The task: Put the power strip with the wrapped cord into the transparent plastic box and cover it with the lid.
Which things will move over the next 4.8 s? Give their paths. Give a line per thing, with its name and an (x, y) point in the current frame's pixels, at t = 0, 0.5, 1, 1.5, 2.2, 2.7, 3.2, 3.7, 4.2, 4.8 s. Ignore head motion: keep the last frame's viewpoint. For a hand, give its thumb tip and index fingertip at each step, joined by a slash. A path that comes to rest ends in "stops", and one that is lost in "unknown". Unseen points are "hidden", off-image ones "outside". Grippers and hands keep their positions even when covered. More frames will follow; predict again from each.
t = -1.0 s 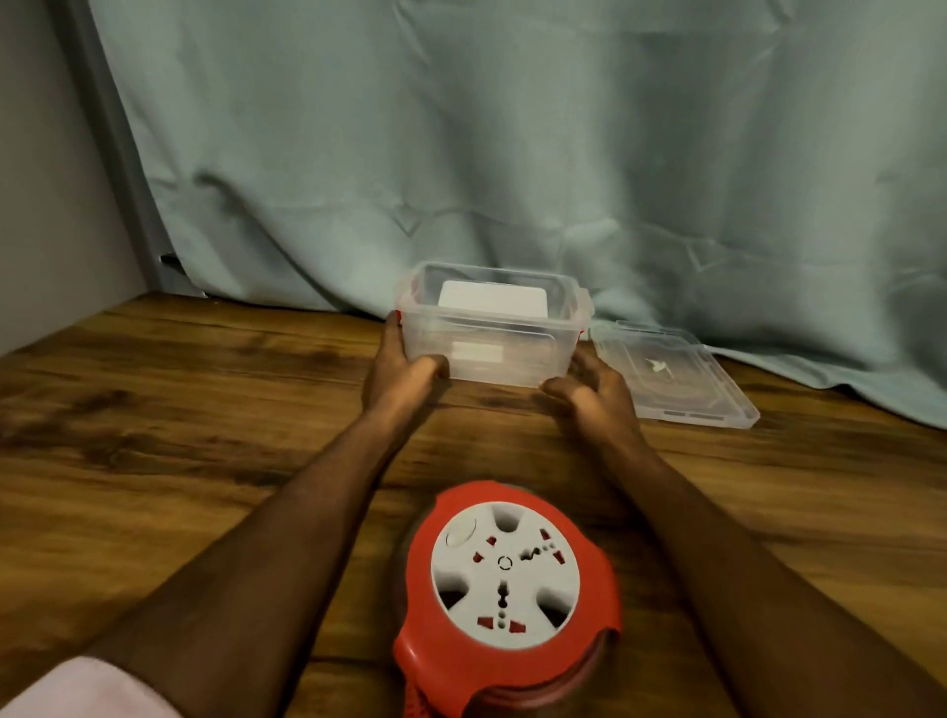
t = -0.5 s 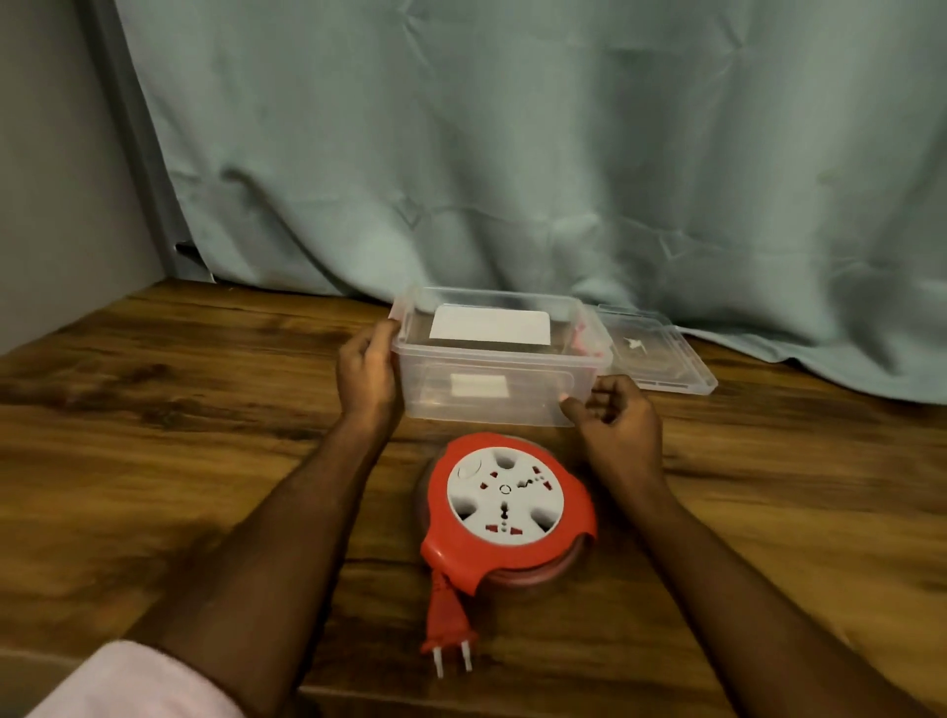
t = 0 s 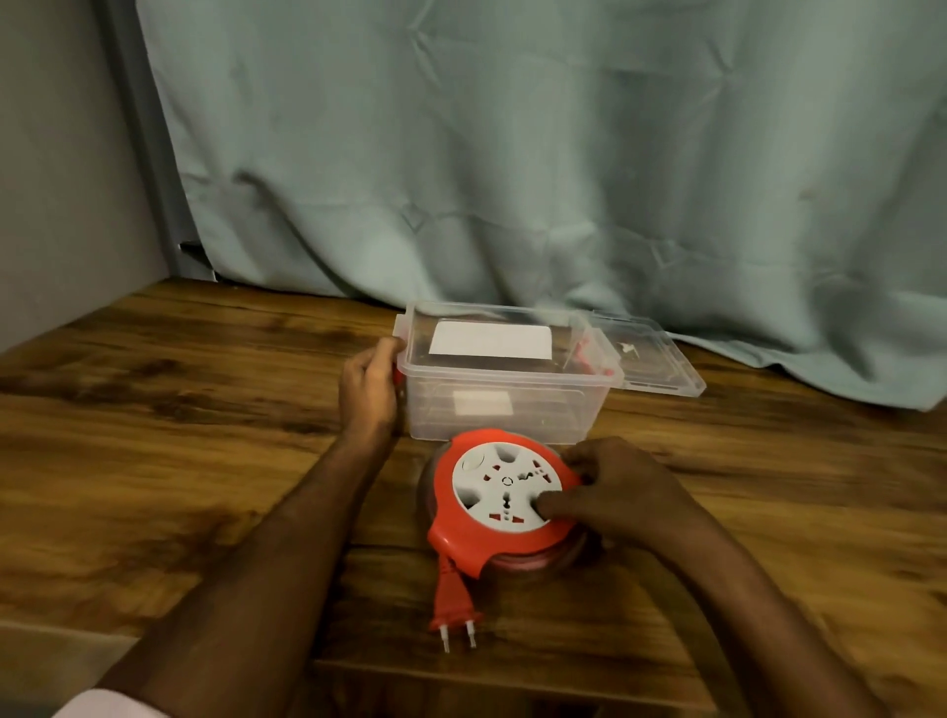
transparent plastic box: (506, 376) (484, 363) (507, 380) (510, 384) (510, 381) (512, 388) stops
round red and white power strip: (506, 496) (568, 436) (501, 307) (488, 376) stops
transparent plastic lid: (638, 354) (638, 354) (638, 354) (638, 354) (616, 286) (521, 341) (515, 342) stops
left hand: (400, 342)/(417, 361) (398, 341)/(419, 361) (397, 339)/(411, 373) (392, 345)/(418, 365) (392, 346)/(422, 352) (393, 319)/(415, 331) (420, 314)/(439, 320) (436, 306)/(418, 314) (426, 318)/(411, 323) (424, 318)/(398, 323)
right hand: (525, 503)/(545, 462) (604, 423)/(589, 355) (521, 288)/(486, 230) (526, 303)/(516, 283) (649, 261)/(654, 264) (605, 298)/(606, 312) (564, 321)/(580, 313) (558, 321)/(579, 343) (594, 340)/(603, 360) (623, 329)/(626, 327)

